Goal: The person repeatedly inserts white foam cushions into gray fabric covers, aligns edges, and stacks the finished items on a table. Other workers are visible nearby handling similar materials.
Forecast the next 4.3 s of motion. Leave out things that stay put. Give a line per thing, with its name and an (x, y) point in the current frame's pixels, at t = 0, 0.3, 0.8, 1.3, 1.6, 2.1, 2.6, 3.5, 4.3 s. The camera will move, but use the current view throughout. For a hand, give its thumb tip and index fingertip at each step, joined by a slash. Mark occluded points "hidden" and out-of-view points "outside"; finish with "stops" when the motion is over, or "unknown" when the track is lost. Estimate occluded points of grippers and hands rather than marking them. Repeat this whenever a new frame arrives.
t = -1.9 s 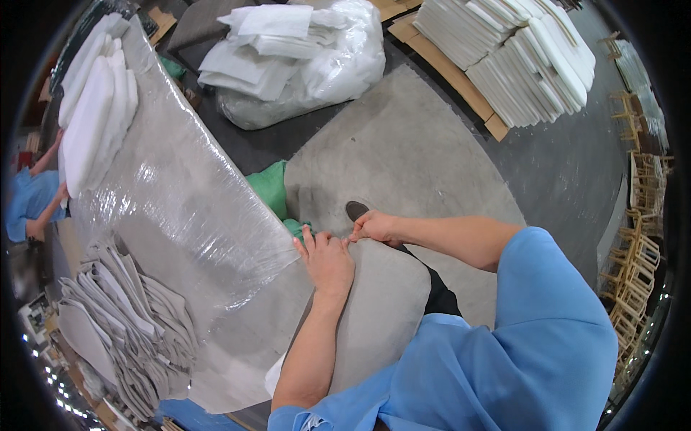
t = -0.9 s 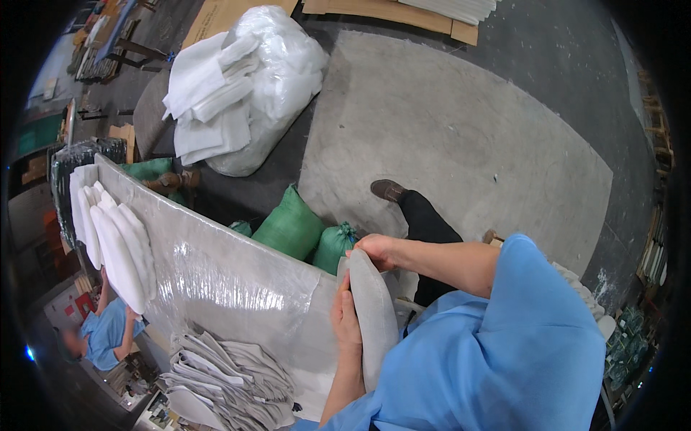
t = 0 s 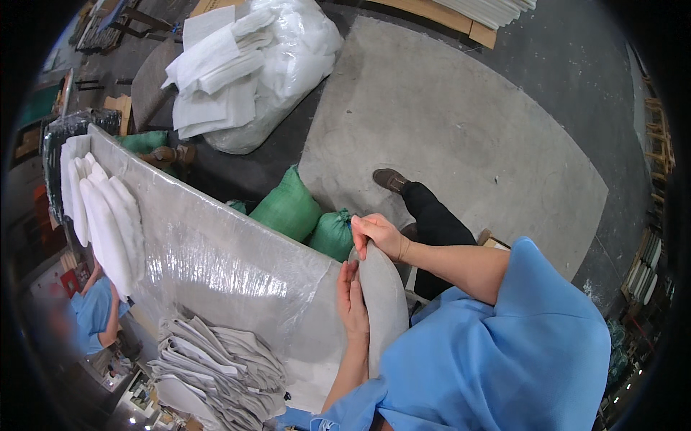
gray covered cushion: (384, 312) (384, 310) (398, 297) (370, 335) (370, 327) (268, 418) (327, 400) (368, 368) (380, 313)
left hand: (355, 281)/(348, 263) (356, 280)/(351, 263) (366, 273)/(356, 256) (356, 360)/(359, 350) (349, 357)/(359, 342) (299, 394)/(288, 373) (305, 414)/(297, 383) (355, 362)/(359, 339) (361, 321)/(353, 312)
right hand: (353, 218)/(360, 246) (349, 213)/(357, 246) (359, 207)/(370, 239) (385, 323)/(361, 305) (401, 334)/(362, 345) (313, 416)/(266, 396) (309, 389)/(279, 360) (365, 359)/(355, 356) (394, 287)/(383, 278)

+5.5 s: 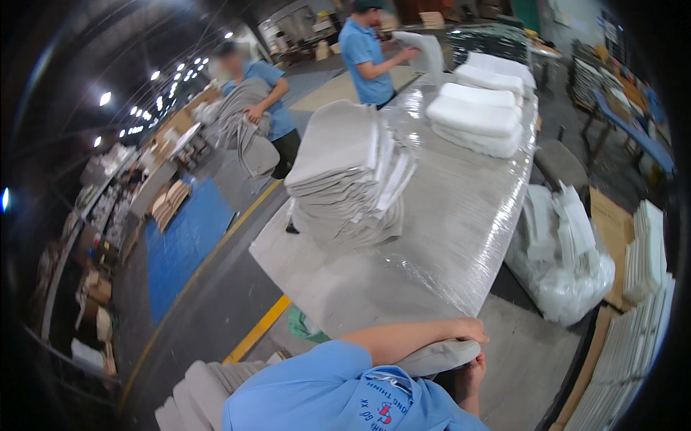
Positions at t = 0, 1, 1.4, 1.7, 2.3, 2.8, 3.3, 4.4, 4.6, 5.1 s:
gray covered cushion: (430, 360) (393, 354) (404, 353) (419, 345) (393, 333) (384, 339) (419, 328) (404, 370) (394, 372) (409, 377)
black phone: (293, 226) (293, 226) (293, 226) (297, 212) (327, 235) (363, 262) (415, 182) (411, 190) stops
left hand: (488, 343)/(476, 340) (368, 293)/(368, 296) (308, 236)/(299, 226) (299, 218)/(289, 209) (307, 233)/(293, 223) (368, 276)/(350, 254) (423, 187)/(401, 175) (420, 348)/(424, 344) (416, 346)/(422, 339) (431, 363)/(438, 357)
right hand: (474, 348)/(472, 349) (455, 319)/(448, 320) (460, 322)/(454, 325) (461, 324)/(456, 327) (449, 320)/(449, 325) (452, 334)/(450, 335) (450, 334)/(451, 332) (464, 344)/(459, 350) (465, 357)/(458, 360) (478, 366)/(468, 373)

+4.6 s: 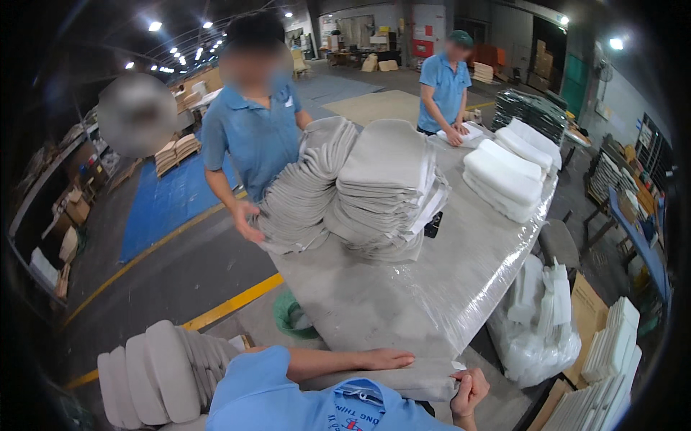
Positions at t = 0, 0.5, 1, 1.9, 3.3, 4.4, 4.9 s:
gray covered cushion: (391, 380) (400, 389) (398, 375) (414, 362) (405, 369) (410, 402) (403, 395)
left hand: (413, 361)/(414, 358) (423, 379)/(424, 377) (444, 369)/(440, 371) (458, 387)/(451, 378) (448, 391)/(445, 387) (443, 395)/(438, 395) (438, 390)/(428, 390)
right hand: (467, 375)/(456, 378) (466, 389)/(455, 394) (468, 394)/(462, 393) (432, 380)/(427, 378) (443, 389)/(439, 380) (442, 396)/(441, 392) (429, 385)/(428, 382)

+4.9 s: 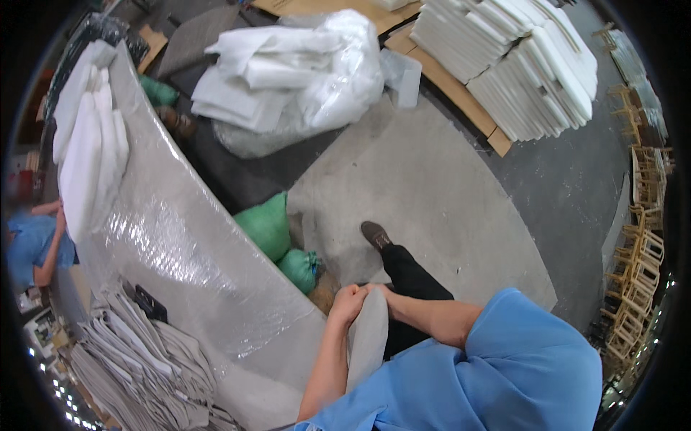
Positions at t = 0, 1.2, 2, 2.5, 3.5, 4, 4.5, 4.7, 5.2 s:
gray covered cushion: (367, 339) (369, 356) (322, 357) (327, 358) (330, 359) (334, 363) (324, 406) (252, 428) (291, 392)
left hand: (365, 288)/(363, 298) (352, 310)/(354, 306) (294, 373)/(296, 369) (308, 379)/(311, 376) (315, 388)/(319, 385) (315, 387)/(318, 386) (322, 427)/(319, 409) outside (269, 401)/(279, 388)
right hand: (356, 293)/(351, 296) (373, 288)/(367, 299) (277, 315)/(288, 309) (289, 342)/(287, 327) (284, 340)/(284, 323) (284, 337)/(278, 331) (334, 396)/(306, 403) (278, 420)/(255, 407) (300, 397)/(298, 382)

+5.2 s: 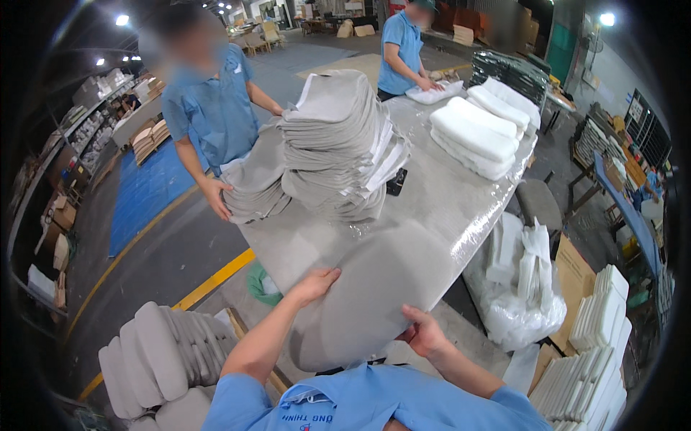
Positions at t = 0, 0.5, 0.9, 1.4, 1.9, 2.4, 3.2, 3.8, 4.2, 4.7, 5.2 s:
gray covered cushion: (367, 296) (377, 331) (368, 329) (362, 322) (360, 321) (364, 325) (378, 309) (373, 312) (360, 317) (365, 322) (358, 321)
left hand: (340, 272)/(339, 282) (347, 308)/(342, 309) (342, 310)/(338, 312) (339, 299)/(332, 305) (336, 296)/(328, 301) (303, 324)/(296, 326) (337, 278)/(330, 278) (320, 295)/(312, 293) (294, 316)/(288, 317) (304, 331)/(300, 336) (316, 342)/(307, 346)
right hand: (406, 306)/(393, 304) (411, 314)/(411, 318) (372, 300)/(375, 296) (375, 290)/(380, 290) (372, 286)/(378, 286) (412, 298)/(421, 309) unknown

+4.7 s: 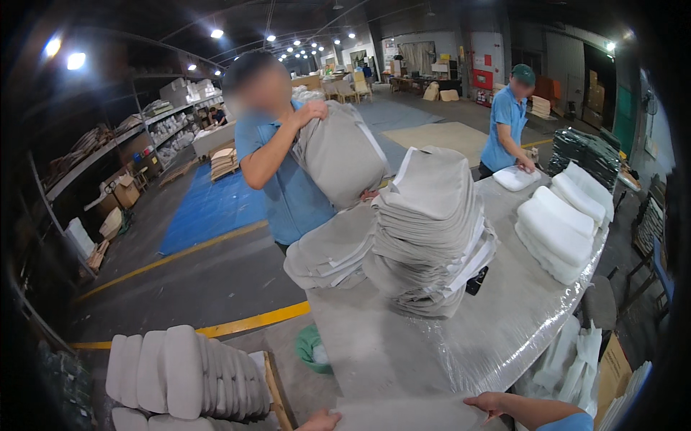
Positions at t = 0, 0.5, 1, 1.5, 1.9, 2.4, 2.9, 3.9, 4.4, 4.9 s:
gray covered cushion: (405, 416) (398, 413) (398, 411) (402, 421) (399, 420) (393, 423) (439, 408) (407, 412) (398, 414) (396, 413)
left hand: (342, 412)/(335, 413) (349, 422)/(337, 421) (344, 414)/(337, 423) (342, 410)/(333, 414) (346, 399)/(340, 407) (329, 423)/(334, 423) (434, 408)/(424, 367) (409, 421)/(408, 395) (348, 425)/(340, 400) (347, 423)/(352, 398)
right hand: (462, 403)/(465, 411) (453, 405)/(457, 406) (450, 404)/(458, 405) (448, 395)/(463, 404) (447, 387)/(454, 391) (451, 396)/(456, 404) (489, 409)/(492, 412) outside/(448, 399) outside (436, 429)/(458, 399)

